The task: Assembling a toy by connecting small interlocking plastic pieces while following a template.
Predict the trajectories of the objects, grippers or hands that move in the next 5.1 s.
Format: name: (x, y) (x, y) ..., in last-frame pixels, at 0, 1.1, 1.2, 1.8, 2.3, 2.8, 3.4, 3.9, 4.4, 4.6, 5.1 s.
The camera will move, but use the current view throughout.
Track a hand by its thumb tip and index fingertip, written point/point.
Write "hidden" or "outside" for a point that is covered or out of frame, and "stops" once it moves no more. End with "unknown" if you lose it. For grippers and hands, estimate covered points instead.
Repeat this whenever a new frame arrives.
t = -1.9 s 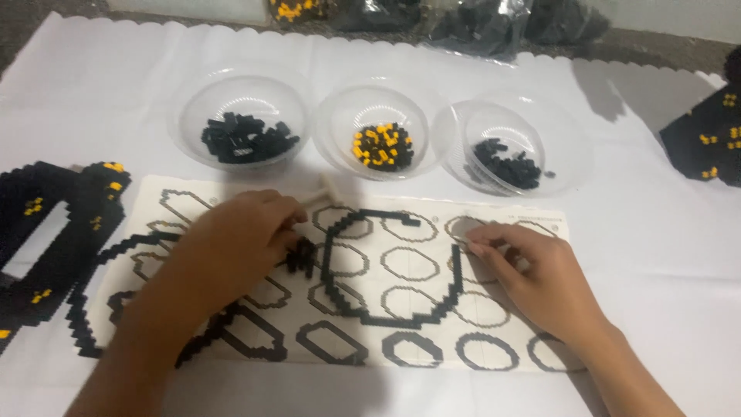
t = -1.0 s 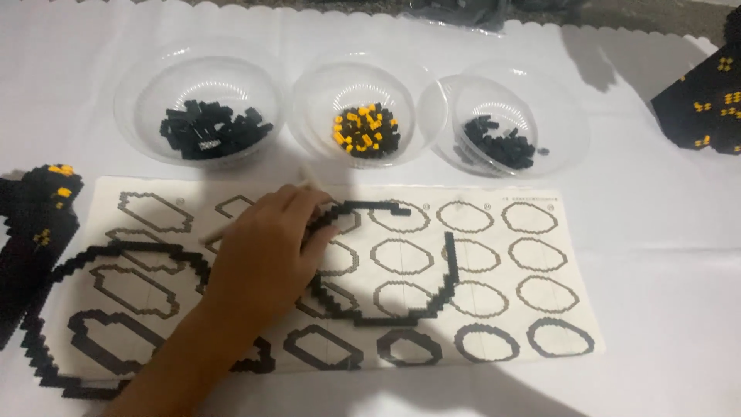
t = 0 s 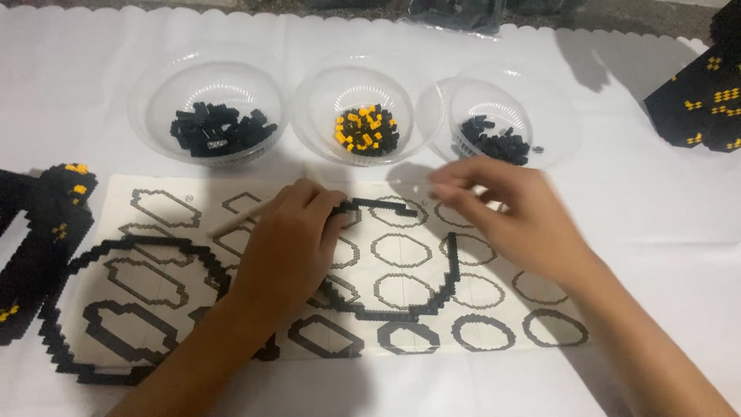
open ring of black bricks: (388, 315) (396, 319) (400, 318) (401, 316) (398, 315) (404, 314) (403, 313) (407, 321) (405, 330) (407, 328) (399, 321)
left hand: (345, 217)/(343, 202) (343, 217)/(352, 195) (335, 209)/(352, 192) (345, 210)/(353, 188) (350, 208)/(354, 189) (320, 181)/(343, 185) (340, 194)/(357, 219) (360, 210)/(358, 241) (358, 212)/(361, 238) (361, 209)/(367, 237) (352, 216)/(355, 218)
right hand: (440, 199)/(427, 188) (428, 196)/(405, 178) (429, 195)/(408, 178) (428, 191)/(405, 174) (426, 192)/(402, 175) (432, 189)/(410, 171) (432, 185)/(412, 169) (398, 197)/(386, 214) (378, 207)/(371, 207) (375, 210)/(367, 203) (478, 183)/(460, 172)

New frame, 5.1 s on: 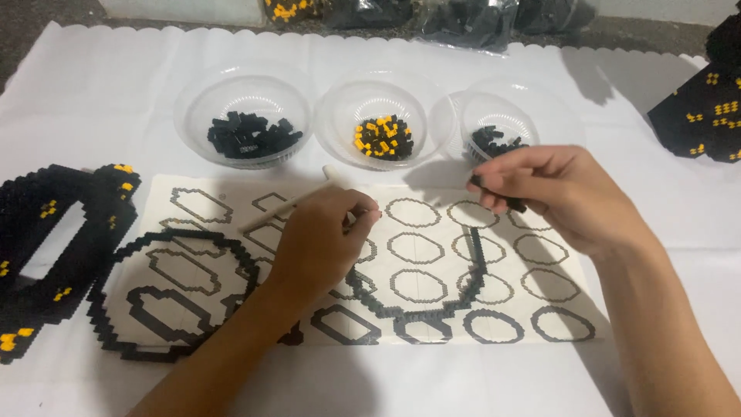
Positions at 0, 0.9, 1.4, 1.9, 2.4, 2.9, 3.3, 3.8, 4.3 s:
open ring of black bricks: (415, 313) (410, 294) (424, 317) (429, 313) stops
short strip of black bricks: (498, 192) (500, 197) (492, 203) (452, 209) (451, 205) (446, 212) (429, 219) (438, 219) (456, 193)
left hand: (372, 213)/(375, 216) (370, 199)/(370, 192) (388, 217)/(385, 214) (435, 214)/(436, 199) (420, 211)/(424, 199) (417, 207)/(424, 193) (423, 227)/(429, 208) (424, 234)/(411, 213) (425, 230)/(425, 193)
right hand: (491, 184)/(473, 173) (495, 181)/(481, 175) (483, 194)/(471, 180) (452, 220)/(454, 187) (454, 224)/(441, 195) (450, 223)/(430, 192) (454, 219)/(427, 192) (448, 223)/(440, 193) (465, 201)/(452, 184)

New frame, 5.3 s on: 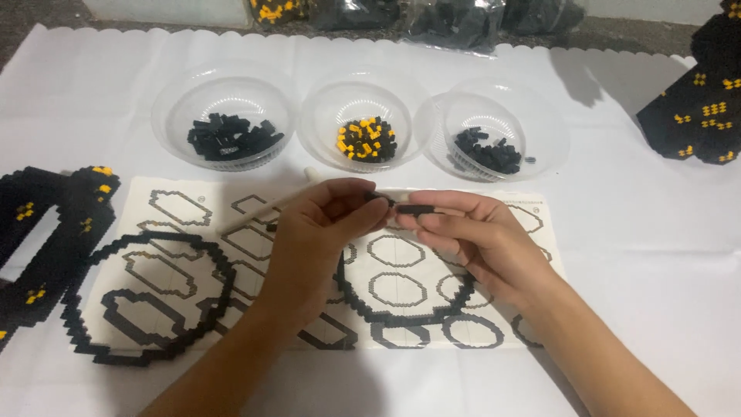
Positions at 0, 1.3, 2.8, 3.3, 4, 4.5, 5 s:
short strip of black bricks: (411, 208) (414, 203) (411, 201) (408, 204) (404, 190) (409, 192) (404, 199)
left hand: (381, 209)/(376, 189) (392, 208)/(387, 193) (405, 209)/(390, 193) (397, 209)/(383, 180) (402, 220)/(385, 174) (389, 207)/(375, 171) (393, 211)/(381, 178)
right hand: (426, 225)/(409, 196) (433, 215)/(422, 193) (428, 217)/(423, 187) (439, 218)/(433, 193) (445, 214)/(435, 187) (451, 213)/(442, 185) (447, 218)/(435, 190)

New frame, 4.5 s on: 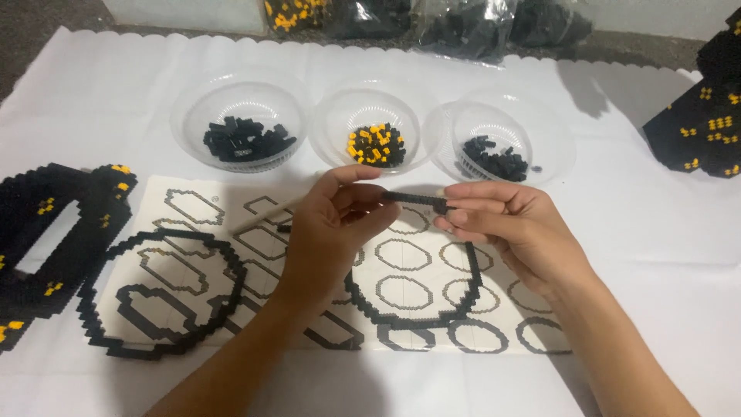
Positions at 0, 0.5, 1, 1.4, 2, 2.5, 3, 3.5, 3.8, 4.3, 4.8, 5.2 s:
short strip of black bricks: (415, 199) (409, 206) (399, 215) (400, 217) (402, 220) (401, 220) (344, 181) (345, 188) (386, 219) (392, 230) (389, 231) (380, 232)
small black brick piece: hidden hidden hidden hidden hidden hidden (431, 203) (432, 207) (421, 224) (427, 230) (433, 235) (430, 244)
left hand: (395, 213)/(382, 178) (399, 217)/(388, 185) (408, 224)/(398, 195) (413, 227)/(403, 203) (414, 230)/(404, 207) (415, 231)/(406, 209) (359, 183)/(359, 167) (353, 192)/(364, 184) (398, 224)/(401, 218) (419, 229)/(417, 222) (421, 232)/(420, 235) (419, 234)/(418, 234)
right hand: (456, 221)/(447, 194) (451, 226)/(440, 198) (443, 229)/(430, 200) (439, 224)/(424, 202) (443, 229)/(428, 204) (436, 228)/(429, 203) (451, 206)/(431, 192) (450, 220)/(433, 198) (428, 242)/(424, 204) (431, 241)/(440, 196) (432, 243)/(440, 183) (430, 251)/(434, 183)

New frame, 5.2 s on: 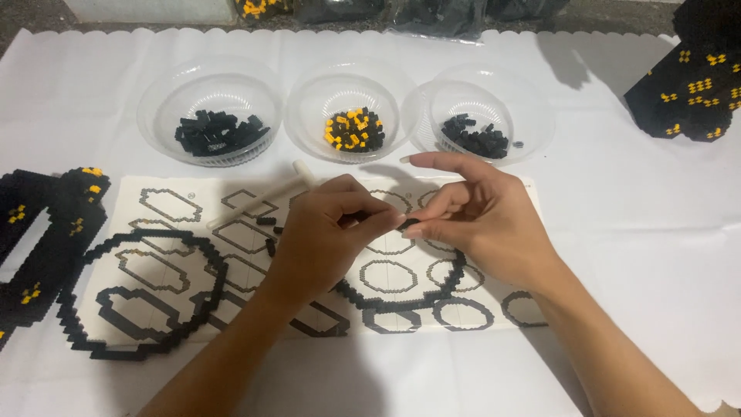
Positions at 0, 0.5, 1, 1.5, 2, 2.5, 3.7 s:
short strip of black bricks: (357, 217) (345, 210) (306, 195) (376, 210) (373, 224) (372, 225) (371, 197)
small black brick piece: (408, 225) (383, 257) (426, 179) (400, 207) (390, 224) (388, 223) (400, 196)
left hand: (397, 216)/(396, 216) (386, 208)/(375, 218) (332, 187)/(324, 179) (375, 221)/(383, 197) (382, 232)/(388, 196) (379, 230)/(391, 198) (380, 205)/(386, 186)
right hand: (408, 232)/(408, 163) (390, 261)/(379, 198) (435, 180)/(430, 175) (411, 209)/(398, 208) (401, 233)/(394, 224) (401, 232)/(394, 224) (411, 202)/(398, 185)

